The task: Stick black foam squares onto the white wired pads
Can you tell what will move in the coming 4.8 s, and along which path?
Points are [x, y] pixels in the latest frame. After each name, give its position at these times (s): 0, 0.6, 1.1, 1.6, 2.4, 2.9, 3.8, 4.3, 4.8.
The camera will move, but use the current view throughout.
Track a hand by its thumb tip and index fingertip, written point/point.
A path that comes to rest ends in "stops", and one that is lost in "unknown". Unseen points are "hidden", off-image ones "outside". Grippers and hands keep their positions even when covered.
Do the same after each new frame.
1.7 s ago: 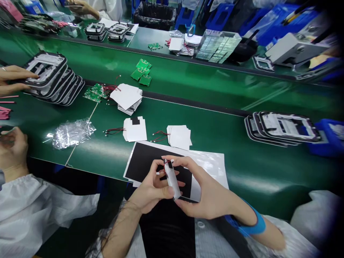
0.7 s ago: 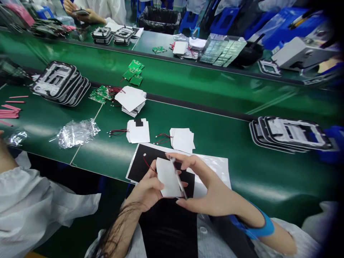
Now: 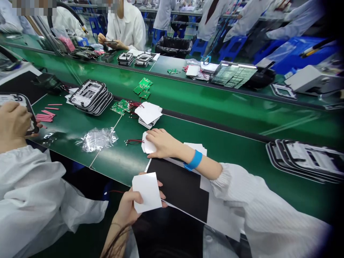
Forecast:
white wired pad: [147, 192] [150, 190] [171, 186] [191, 179] [189, 177] [196, 183] [216, 201] [217, 206] [212, 210]
black foam square: hidden hidden hidden hidden hidden [238, 193] [240, 202] [223, 200] [224, 201]
left hand: [142, 203]/[155, 173] [148, 196]/[158, 173] [173, 192]/[172, 162] [193, 182]/[188, 160] [188, 178]/[186, 159] [198, 185]/[196, 164] [228, 208]/[225, 186] [225, 204]/[223, 190] [221, 205]/[214, 192]
right hand: [148, 155]/[147, 141] [147, 151]/[146, 139] [202, 178]/[197, 176] [216, 199]/[207, 190] [221, 199]/[217, 203] [244, 199]/[247, 201] [246, 202]/[252, 207] [232, 197]/[247, 193] [234, 199]/[250, 198]

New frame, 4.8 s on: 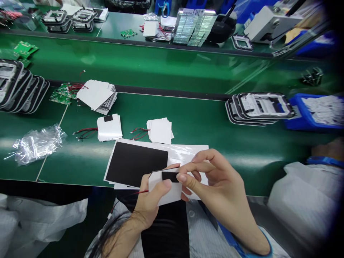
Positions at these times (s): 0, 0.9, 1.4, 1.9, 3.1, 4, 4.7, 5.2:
white wired pad: [165, 186] hidden hidden [164, 185] [141, 176] [109, 130] hidden hidden
stack of white wired pads with foam squares: [110, 128] [110, 128] [110, 128] [110, 128] [110, 128] [103, 132] [79, 122] [88, 22]
black foam square: [170, 177] [168, 175] [167, 173] [166, 172] hidden [31, 106] [46, 17] outside
right hand: [179, 171]/[194, 166] [177, 168]/[192, 166] [176, 168]/[193, 167] [174, 169]/[192, 173] [143, 151]/[140, 153] [105, 123]/[107, 119] [100, 132]/[103, 127] [102, 40]/[107, 43]

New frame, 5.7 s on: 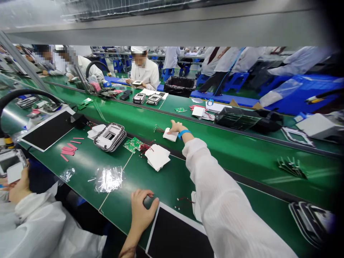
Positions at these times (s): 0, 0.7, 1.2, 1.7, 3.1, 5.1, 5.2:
stack of white wired pads with foam squares: [171, 135] [122, 123] stops
small stack of white wired pads: [195, 205] [195, 205] [195, 205] [195, 205] [207, 210] [158, 201] [158, 202]
black foam square: [158, 122] [124, 120] stops
left hand: [155, 199]/[154, 197] [153, 199]/[153, 198] [151, 189]/[148, 182] [156, 163]/[151, 157] [158, 192]/[141, 182] [156, 191]/[162, 188] [155, 191]/[162, 188]
right hand: [168, 129]/[169, 126] [157, 161]/[159, 152] [154, 156]/[155, 149] [154, 157]/[154, 150] [208, 227]/[207, 188] [152, 157]/[157, 142] [153, 159]/[159, 141]

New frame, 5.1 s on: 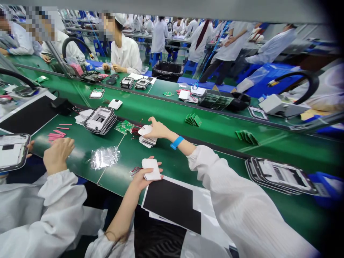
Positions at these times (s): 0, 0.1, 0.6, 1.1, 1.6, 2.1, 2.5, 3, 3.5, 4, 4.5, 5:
small stack of white wired pads: [151, 169] [151, 170] [149, 171] [164, 180] [190, 191] [189, 183] [184, 190] [186, 190] [185, 189] [199, 202] [210, 222] [212, 226]
bunch of white wired pads: [145, 130] [146, 129] [156, 164] hidden hidden hidden hidden hidden hidden hidden hidden hidden
black foam square: hidden hidden hidden hidden hidden hidden hidden hidden hidden [235, 217] [222, 231] [219, 225]
left hand: [148, 161]/[154, 159] [148, 160]/[153, 158] [142, 161]/[154, 159] [164, 184]/[169, 172] [197, 206]/[196, 185] [195, 183]/[193, 173] [186, 190]/[183, 175] [187, 190]/[183, 175] [187, 189]/[181, 175] [205, 213]/[197, 186] [215, 239]/[209, 214] [220, 230]/[215, 218]
right hand: [144, 134]/[147, 121] [145, 135]/[149, 120] [156, 177]/[157, 149] [164, 201]/[157, 164] [187, 209]/[179, 174] [187, 205]/[187, 164] [203, 218]/[198, 210] [202, 217]/[199, 219] [207, 218]/[203, 221] [234, 216]/[238, 219] [226, 230]/[224, 202] [223, 221]/[237, 216]

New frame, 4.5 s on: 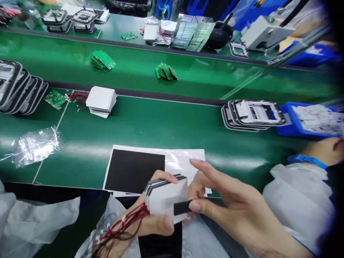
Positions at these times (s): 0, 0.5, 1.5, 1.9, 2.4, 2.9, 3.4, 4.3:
small stack of white wired pads: [167, 199] [169, 204] [168, 204] [168, 204] [168, 206] [164, 198] [143, 179] [118, 181]
black foam square: [183, 207] [178, 202] [176, 197] [176, 197] [175, 198] [168, 186] [143, 162] [122, 162]
white wired pad: hidden hidden hidden hidden hidden hidden [145, 182] [125, 177]
left hand: [171, 224]/[172, 182] [179, 208]/[178, 185] [182, 211]/[178, 188] [183, 213]/[177, 191] [186, 218]/[180, 189] [171, 203]/[171, 178] [144, 173]/[150, 163] [117, 180]/[138, 174]
right hand: [191, 198]/[187, 165] [184, 195]/[205, 179] [187, 192]/[209, 185] [183, 192]/[206, 186] [185, 192]/[203, 191] [164, 181]/[181, 175] [150, 200]/[140, 167] [129, 197]/[115, 160]

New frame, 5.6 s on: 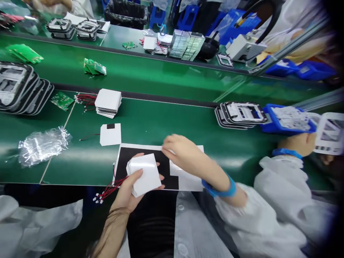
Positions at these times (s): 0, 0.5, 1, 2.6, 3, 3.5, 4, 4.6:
small stack of white wired pads: [144, 174] [157, 159] [154, 159] [178, 185] [171, 192] [175, 189] [176, 186] [176, 185]
left hand: [144, 167]/[141, 151] [157, 153]/[149, 141] [154, 153]/[149, 142] [168, 175]/[167, 161] [151, 180]/[153, 164] [175, 187]/[171, 170] [179, 182]/[176, 168] [181, 182]/[177, 168]
right hand: [163, 150]/[165, 157] [181, 182]/[175, 176] [177, 177]/[177, 180] [192, 171]/[201, 165] [194, 170]/[213, 167] [192, 171]/[212, 169] [190, 170]/[212, 170] [190, 170]/[213, 173]

